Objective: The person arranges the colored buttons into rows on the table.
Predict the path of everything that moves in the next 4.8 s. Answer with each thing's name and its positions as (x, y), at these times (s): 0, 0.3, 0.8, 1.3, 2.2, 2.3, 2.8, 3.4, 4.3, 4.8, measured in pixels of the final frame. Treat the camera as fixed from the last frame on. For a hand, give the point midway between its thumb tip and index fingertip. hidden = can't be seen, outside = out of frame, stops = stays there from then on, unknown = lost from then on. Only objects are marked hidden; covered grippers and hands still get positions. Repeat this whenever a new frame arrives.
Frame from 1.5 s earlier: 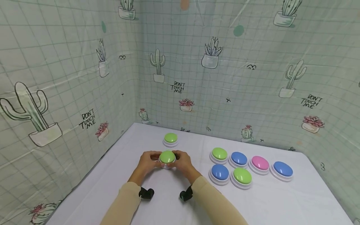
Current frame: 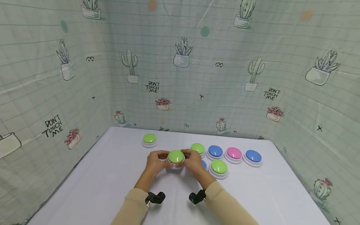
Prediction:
green round button: (176, 158) (185, 157) (202, 158) (223, 160) (244, 171) (245, 171) (244, 171) (244, 171) (242, 171) (240, 169)
left hand: (173, 158) (182, 157) (199, 156) (218, 160) (242, 176) (242, 177) (242, 179) (242, 180) (240, 186) (193, 173)
right hand: (180, 157) (189, 156) (206, 157) (226, 160) (247, 170) (247, 170) (247, 171) (246, 170) (246, 171) (235, 155)

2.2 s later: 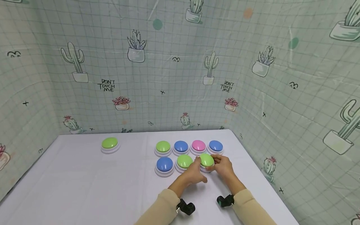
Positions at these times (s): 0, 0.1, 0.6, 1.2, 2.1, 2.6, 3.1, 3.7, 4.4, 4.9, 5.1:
green round button: (110, 144) (110, 144) (110, 144) (110, 144) (110, 144) (110, 144) (110, 144) (110, 144) (114, 144) (119, 151) (120, 153)
left hand: (205, 167) (205, 168) (205, 170) (204, 171) (203, 177) (156, 172) (116, 147) (108, 145) (114, 143) (118, 151) (117, 152)
right hand: (209, 160) (210, 161) (209, 161) (209, 161) (209, 161) (198, 148) (141, 144) (124, 151) (124, 149) (125, 149) (126, 152)

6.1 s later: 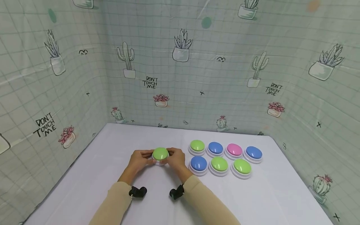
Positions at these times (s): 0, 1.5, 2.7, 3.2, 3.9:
green round button: (160, 155) (217, 154) (265, 168) (264, 170) (263, 170)
left hand: (157, 155) (213, 153) (265, 175) (265, 179) (262, 180)
right hand: (166, 154) (222, 153) (268, 167) (266, 170) (265, 170)

